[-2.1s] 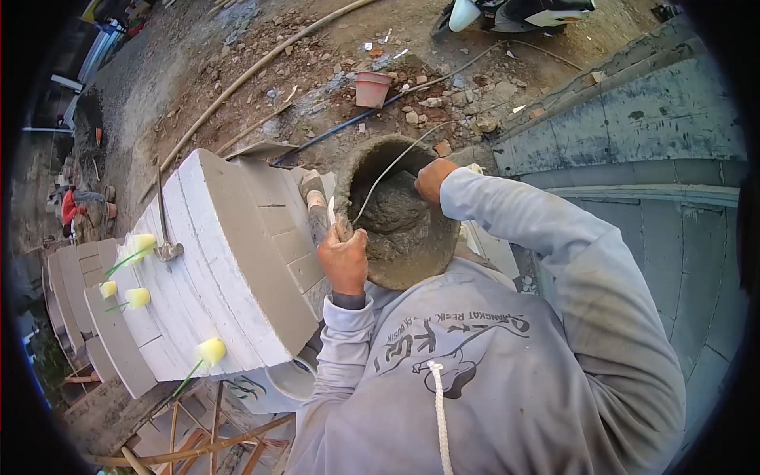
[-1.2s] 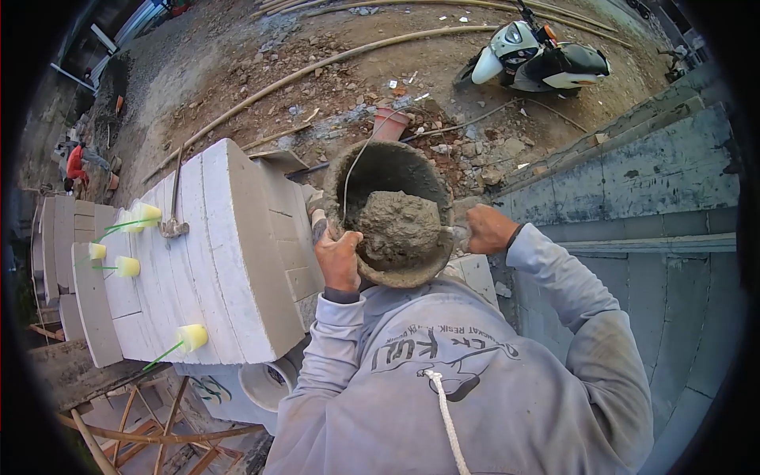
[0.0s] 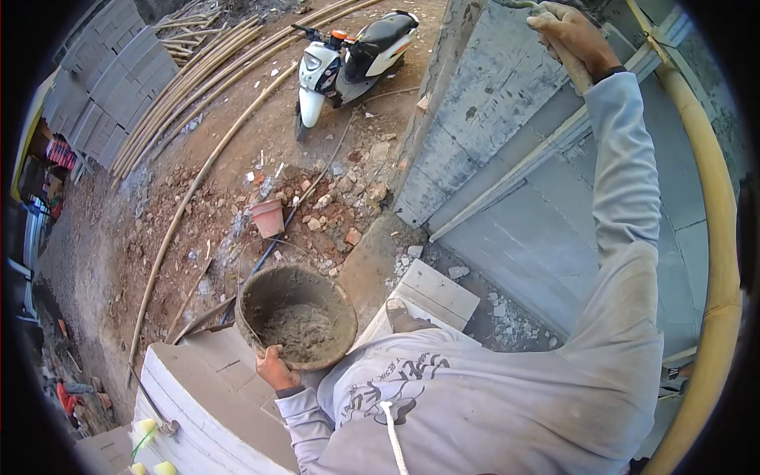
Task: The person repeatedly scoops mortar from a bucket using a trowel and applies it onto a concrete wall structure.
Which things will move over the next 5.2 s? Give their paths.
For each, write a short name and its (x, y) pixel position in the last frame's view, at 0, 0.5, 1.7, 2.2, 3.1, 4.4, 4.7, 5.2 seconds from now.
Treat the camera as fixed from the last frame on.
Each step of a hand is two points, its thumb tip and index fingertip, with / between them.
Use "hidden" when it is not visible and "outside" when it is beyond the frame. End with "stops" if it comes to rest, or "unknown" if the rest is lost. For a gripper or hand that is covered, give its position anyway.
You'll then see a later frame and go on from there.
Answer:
mortar-caked bucket with wire handle: (297, 318) (282, 327) (273, 339) (275, 329) (260, 339) (251, 359) (269, 353) (265, 353)
steel trowel with wooden handle: (537, 12) (291, 295) (309, 336) (319, 297) outside (268, 355) (246, 327) (244, 320)
left hand: (275, 348)/(270, 346) (272, 363)/(267, 360) (264, 380)/(259, 377) (269, 369)/(261, 361) (257, 374)/(260, 375) (261, 392)/(259, 391) (276, 387)/(276, 392) (268, 389)/(269, 394)
right hand: (528, 25)/(536, 30) (310, 294)/(306, 288) (338, 337)/(333, 330) (355, 302)/(348, 285) (599, 1)/(606, 13) (286, 372)/(288, 369) (249, 337)/(250, 330) (256, 314)/(260, 307)

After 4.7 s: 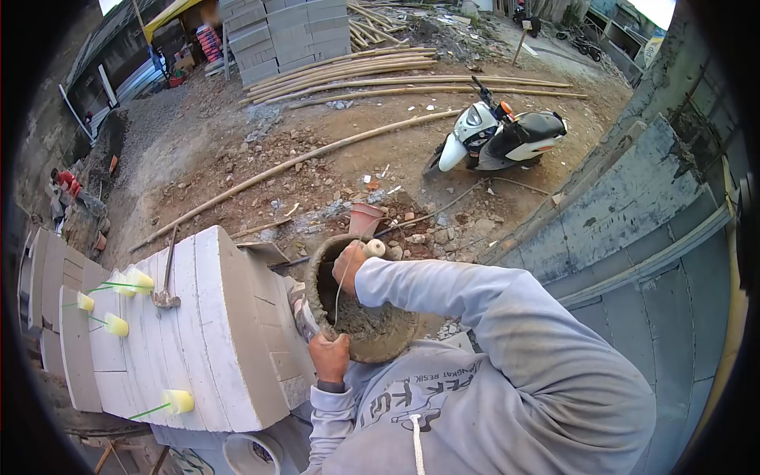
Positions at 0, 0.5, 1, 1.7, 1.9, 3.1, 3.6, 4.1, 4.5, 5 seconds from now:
mortar-caked bucket with wire handle: (360, 302) (359, 298) (350, 292) (369, 293) (366, 290) (352, 285) (390, 288) (366, 297) (321, 295) (315, 302)
steel trowel with wooden handle: (351, 268) (348, 264) (341, 264) (368, 263) (380, 279) (410, 290) (595, 224) (690, 150) (452, 218) (327, 279)
left hand: (340, 334)/(336, 339) (334, 330)/(330, 336) (332, 327)/(328, 327) (343, 318)/(338, 323) (343, 314)/(338, 318) (329, 312)/(320, 302) (355, 310)/(352, 301) (337, 327)/(331, 314) (307, 322)/(301, 321) (315, 326)/(302, 326)
right hand: (347, 278)/(353, 274) (363, 267)/(371, 264) (362, 271)/(367, 270) (376, 272)/(380, 268) (392, 289)/(395, 287) (444, 295)/(447, 285) (617, 246)/(614, 240) (696, 148)/(694, 159) (481, 231)/(478, 221) (328, 276)/(332, 274)

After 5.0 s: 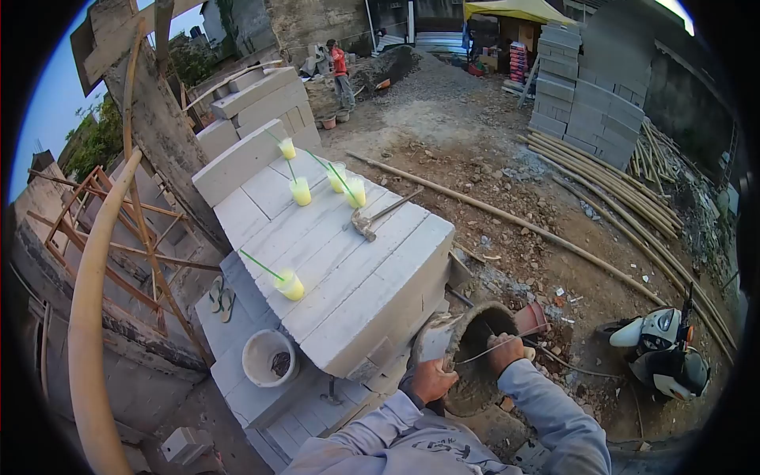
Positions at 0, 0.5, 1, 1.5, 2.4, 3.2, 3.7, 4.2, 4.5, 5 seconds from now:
mortar-caked bucket with wire handle: (473, 356) (468, 356) (466, 353) (461, 347) (457, 340) (450, 343) (444, 342) (446, 339) (457, 344) (470, 354)
steel trowel with wooden handle: (489, 347) (486, 358) (470, 361) (462, 361) (459, 357) (478, 344) (434, 368) (453, 348) (449, 339) (482, 361)
left hand: (454, 369)/(445, 359) (448, 367)/(439, 363) (441, 362)/(433, 361) (436, 361)/(428, 359) (433, 356)/(425, 354) (416, 365)/(412, 361) (410, 360)/(405, 359) (415, 356)/(407, 358) (433, 357)/(419, 358) (452, 352)/(432, 350)
right hand: (492, 347)/(495, 348) (489, 362)/(493, 358) (474, 375)/(474, 367) (463, 374)/(465, 367) (460, 374)/(463, 363) (478, 372)/(485, 369) (450, 396)/(452, 392) (461, 375)/(463, 373) (466, 359)/(472, 357) (487, 387)/(492, 382)

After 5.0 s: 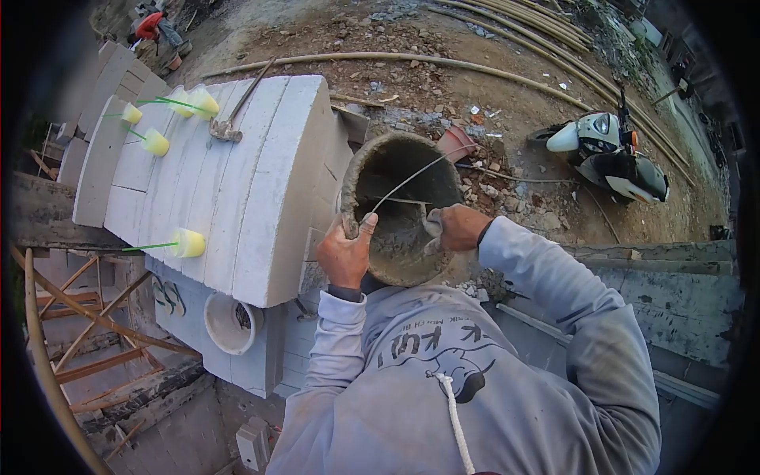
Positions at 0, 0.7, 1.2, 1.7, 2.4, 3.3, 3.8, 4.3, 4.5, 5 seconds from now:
mortar-caked bucket with wire handle: (401, 209) (439, 220) (461, 199) (458, 218) (567, 254) (522, 221) (422, 195) (412, 175) (453, 173) (504, 211)
steel trowel with wooden handle: (420, 209) (460, 224) (455, 265) (480, 248) (662, 324) (679, 275) (430, 195) (414, 213) (449, 158) (497, 197)
left hand: (377, 217)/(355, 225) (427, 215)/(420, 207) (457, 212)/(447, 214) (423, 209)/(415, 197) (542, 216)/(541, 215) (501, 204)/(484, 186) (397, 199)/(383, 178) (368, 175)/(362, 170) (412, 172)/(404, 163) (478, 197)/(469, 183)
right hand: (442, 237)/(445, 228) (474, 234)/(474, 236) (464, 266)/(465, 257) (511, 277)/(520, 269) (658, 365)/(663, 353) (681, 312)/(674, 309) (439, 211)/(441, 209) (443, 236)/(441, 232) (471, 195)/(472, 188) (510, 232)/(512, 229)

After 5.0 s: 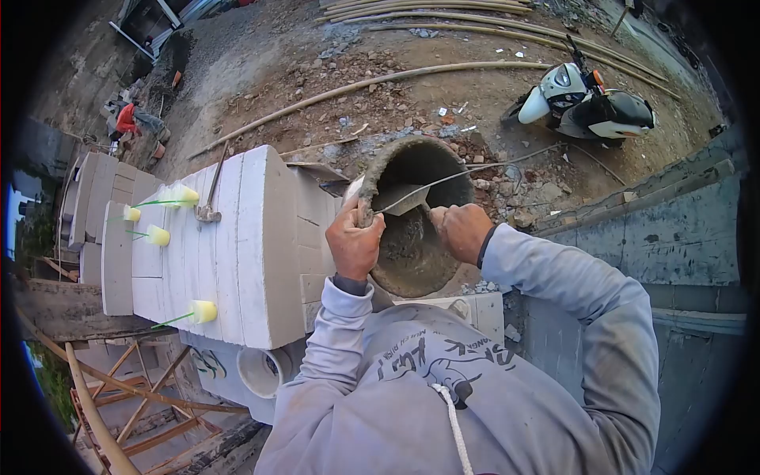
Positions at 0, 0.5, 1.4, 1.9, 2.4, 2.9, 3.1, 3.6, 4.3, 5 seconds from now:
mortar-caked bucket with wire handle: (412, 217) (422, 213) (434, 189) (431, 204) (485, 227) (473, 220) (463, 200) (456, 212) (463, 211) (428, 186)
steel trowel with wooden handle: (420, 203) (452, 185) (432, 238) (490, 220) hidden (739, 200) (535, 224) (444, 245) (454, 255) (442, 206)
left hand: (379, 215)/(371, 205) (390, 208)/(383, 203) (414, 184)/(406, 179) (376, 196)/(373, 190) (431, 205)/(430, 208) (433, 205)/(433, 187) (424, 190)/(411, 175) (429, 198)/(417, 179) (463, 217)/(453, 218) (381, 190)/(375, 178)
right hand: (443, 230)/(446, 226) (460, 210)/(465, 206) (461, 258)/(455, 242) (529, 246)/(530, 222) unknown

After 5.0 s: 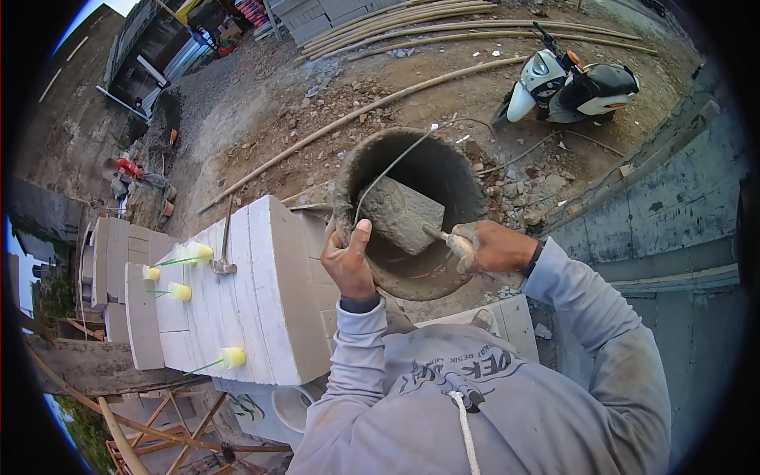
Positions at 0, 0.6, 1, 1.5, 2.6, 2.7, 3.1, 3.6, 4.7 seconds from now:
mortar-caked bucket with wire handle: (410, 214) (438, 250) (460, 240) (466, 255) (460, 253) (461, 252) (458, 258) (435, 257) (436, 251)
steel trowel with wooden handle: (427, 229) hidden hidden hidden hidden hidden hidden hidden (698, 83)
left hand: (367, 226)/(360, 215) (394, 241)/(389, 231) (417, 230)/(413, 216) (430, 240)/(427, 226) (429, 241)/(413, 226) (432, 242)/(415, 227) (430, 250)/(417, 241) (410, 252)/(396, 242) (407, 251)/(391, 241)

